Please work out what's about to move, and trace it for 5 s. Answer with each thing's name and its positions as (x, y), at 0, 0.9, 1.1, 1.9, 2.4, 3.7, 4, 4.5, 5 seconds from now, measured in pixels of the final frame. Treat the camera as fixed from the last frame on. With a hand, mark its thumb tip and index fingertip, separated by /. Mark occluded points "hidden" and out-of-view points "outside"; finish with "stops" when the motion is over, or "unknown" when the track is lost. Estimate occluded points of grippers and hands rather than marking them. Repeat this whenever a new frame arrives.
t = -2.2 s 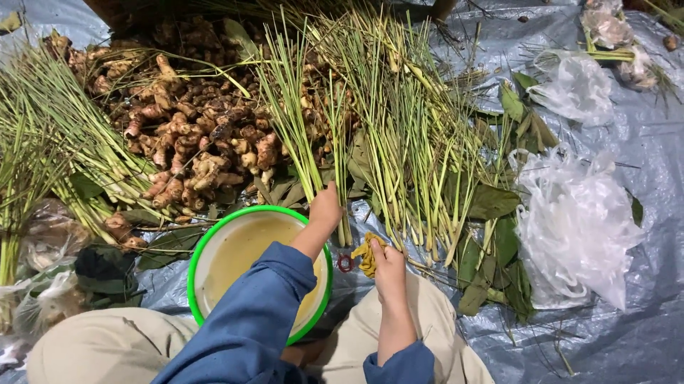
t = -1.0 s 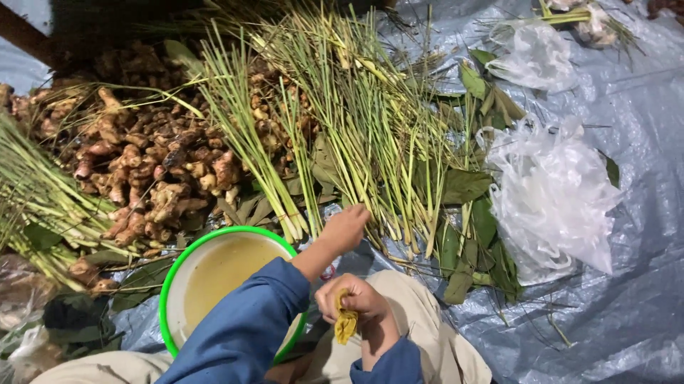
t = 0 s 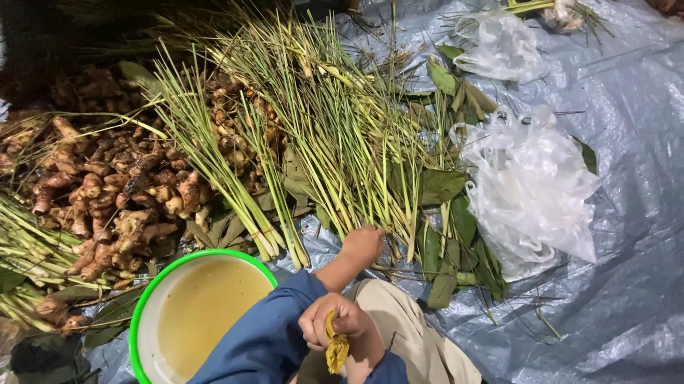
yellow cloth: (336, 346) (339, 281) (316, 281) (281, 302) (251, 338) (261, 333) (274, 322) (281, 313) (292, 296)
lemongrass stalk: hidden (306, 224) (286, 241) (273, 264) (267, 293) (270, 290) (274, 290) (279, 299) (287, 305)
left hand: (380, 243)/(380, 234) (308, 280)/(304, 259) (281, 305)/(283, 290) (270, 331)/(280, 323) (262, 337)/(263, 345) (265, 340)/(272, 350) (265, 341)/(266, 357) (267, 341)/(269, 358) (269, 351)/(276, 362)
right hand: (335, 323)/(331, 347) (357, 261)/(345, 275) (332, 266)/(321, 269) (299, 280)/(279, 282) (249, 329)/(256, 339) (264, 319)/(263, 331) (271, 304)/(272, 314) (277, 293)/(283, 306) (293, 280)/(289, 285)

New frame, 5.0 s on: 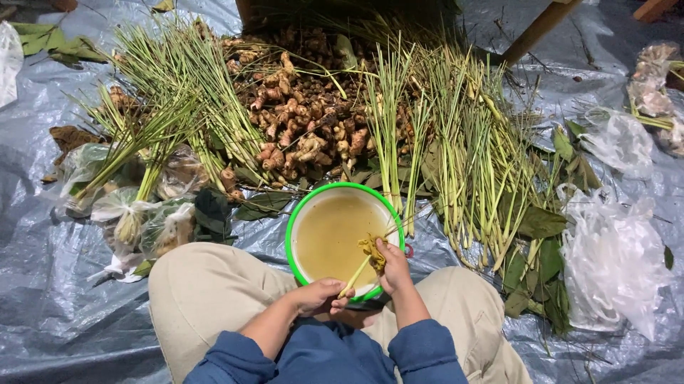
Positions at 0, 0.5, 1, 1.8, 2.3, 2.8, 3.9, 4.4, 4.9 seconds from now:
yellow cloth: (373, 254) (372, 249) (349, 263) (348, 273) (356, 271) (361, 266) (349, 275) (352, 274) (357, 270)
lemongrass stalk: (370, 257) (370, 257) (360, 245) (359, 246) (365, 248) (368, 253) (357, 260) stops
right hand: (380, 241)/(373, 244) (382, 239)/(371, 241) (359, 252)/(352, 261) (352, 264)/(353, 277) (360, 260)/(359, 273) (364, 257)/(369, 273) (352, 265)/(351, 277) (357, 264)/(354, 276) (362, 260)/(358, 268)

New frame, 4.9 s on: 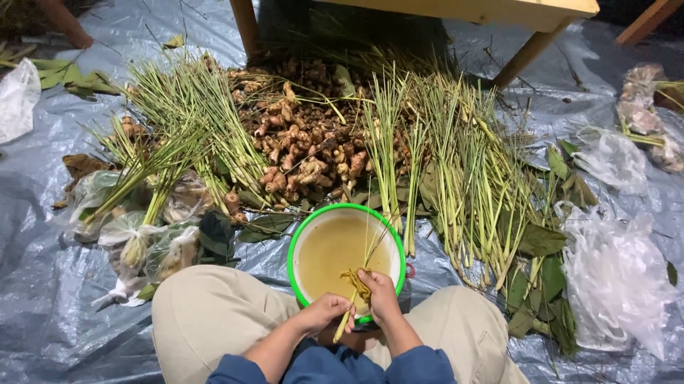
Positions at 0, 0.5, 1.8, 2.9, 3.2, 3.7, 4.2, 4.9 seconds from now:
yellow cloth: (358, 284) (361, 280) (369, 269) (349, 280) (354, 279) (363, 273) (374, 268) (385, 261)
lemongrass stalk: (361, 276) (361, 281) (361, 282) (346, 287) (349, 287) (352, 288) (354, 291) (358, 292)
left hand: (349, 306)/(353, 316) (350, 306)/(351, 316) (348, 308)/(352, 316) (346, 290)/(343, 292) (347, 292)/(344, 296) (348, 295)/(345, 300) (351, 298)/(347, 302) (351, 303)/(347, 308)
right hand: (362, 274)/(359, 282) (368, 268)/(364, 275) (375, 260)/(368, 261) (355, 268)/(353, 276) (359, 264)/(359, 273) (366, 258)/(368, 268) (379, 253)/(376, 259) (392, 250)/(388, 251)

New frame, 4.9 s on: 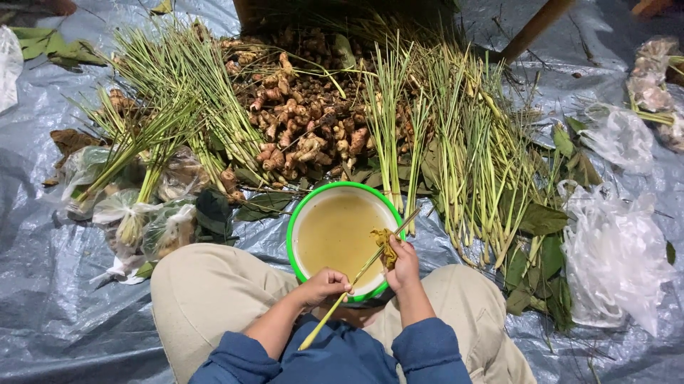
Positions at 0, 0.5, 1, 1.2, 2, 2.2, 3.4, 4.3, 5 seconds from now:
yellow cloth: (385, 246) (399, 243) (411, 240) (413, 240) (422, 240) (428, 239) (358, 257) (356, 260) (346, 266)
lemongrass stalk: (357, 277) (361, 279) (362, 282) (362, 282) (363, 285) (363, 286) (341, 258) (354, 261) (353, 253)
left hand: (350, 288)/(346, 293) (351, 293)/(346, 298) (351, 296)/(347, 301) (351, 297)/(347, 301) (353, 299)/(348, 303) (352, 302)/(348, 305) (337, 259)/(340, 264) (346, 272)/(349, 275) (344, 269)/(344, 275)
right hand: (392, 235)/(388, 236) (409, 232)/(405, 234) (422, 231)/(418, 233) (425, 231)/(421, 232) (434, 231)/(428, 228) (441, 231)/(435, 229) (373, 240)/(360, 253) (366, 245)/(363, 255) (345, 254)/(348, 265)

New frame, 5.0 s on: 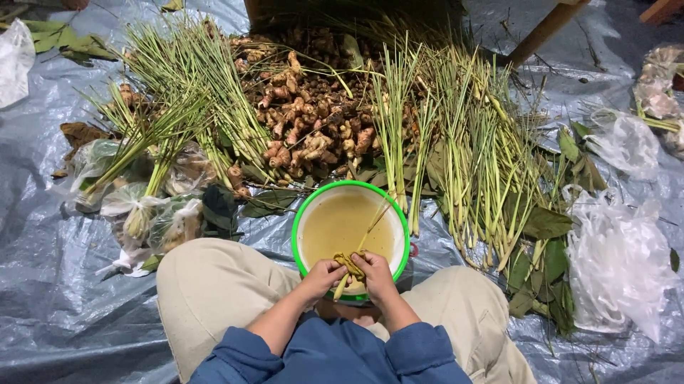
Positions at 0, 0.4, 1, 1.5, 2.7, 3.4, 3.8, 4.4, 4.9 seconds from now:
yellow cloth: (351, 266) (359, 262) (372, 254) (362, 257) (363, 265) (370, 258) (354, 266) (360, 264) (366, 260)
lemongrass stalk: (358, 253) (364, 253) (368, 261) (363, 256) (366, 260) (366, 264) (351, 270) (353, 273) (356, 273)
left hand: (349, 268)/(348, 274) (351, 270)/(353, 279) (355, 277)/(357, 287) (353, 276)/(357, 278) (355, 290)/(350, 289) (355, 288)/(354, 290) (350, 276)/(349, 282) (351, 278)/(354, 286) (352, 280)/(355, 289)
right hand: (350, 253)/(353, 265) (363, 248)/(363, 256) (379, 240)/(379, 249) (369, 244)/(368, 254) (367, 252)/(366, 259) (376, 245)/(375, 252) (359, 254)/(360, 261) (365, 252)/(363, 257) (373, 247)/(370, 251)

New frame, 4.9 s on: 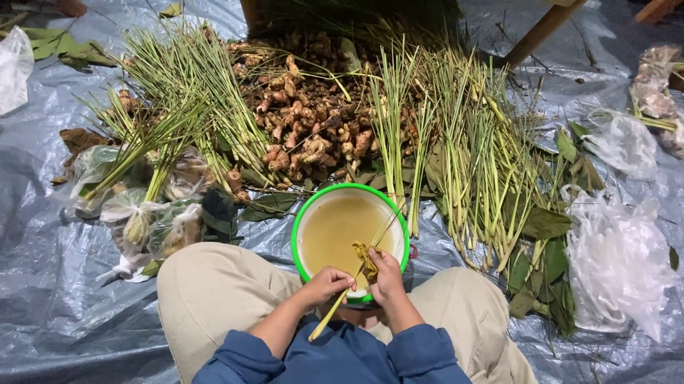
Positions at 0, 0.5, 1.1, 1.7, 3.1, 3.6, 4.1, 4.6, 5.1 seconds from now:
yellow cloth: (366, 261) (366, 259) (356, 268) (363, 265) (386, 250) (397, 248) (407, 246) (411, 245) (416, 242)
right hand: (372, 248)/(369, 253) (370, 250)/(370, 252) (359, 254)/(357, 261) (367, 249)/(368, 257) (392, 237)/(388, 240) (404, 234)/(400, 238) (416, 235)/(410, 236) (420, 233)/(414, 234) (428, 234)/(422, 233)

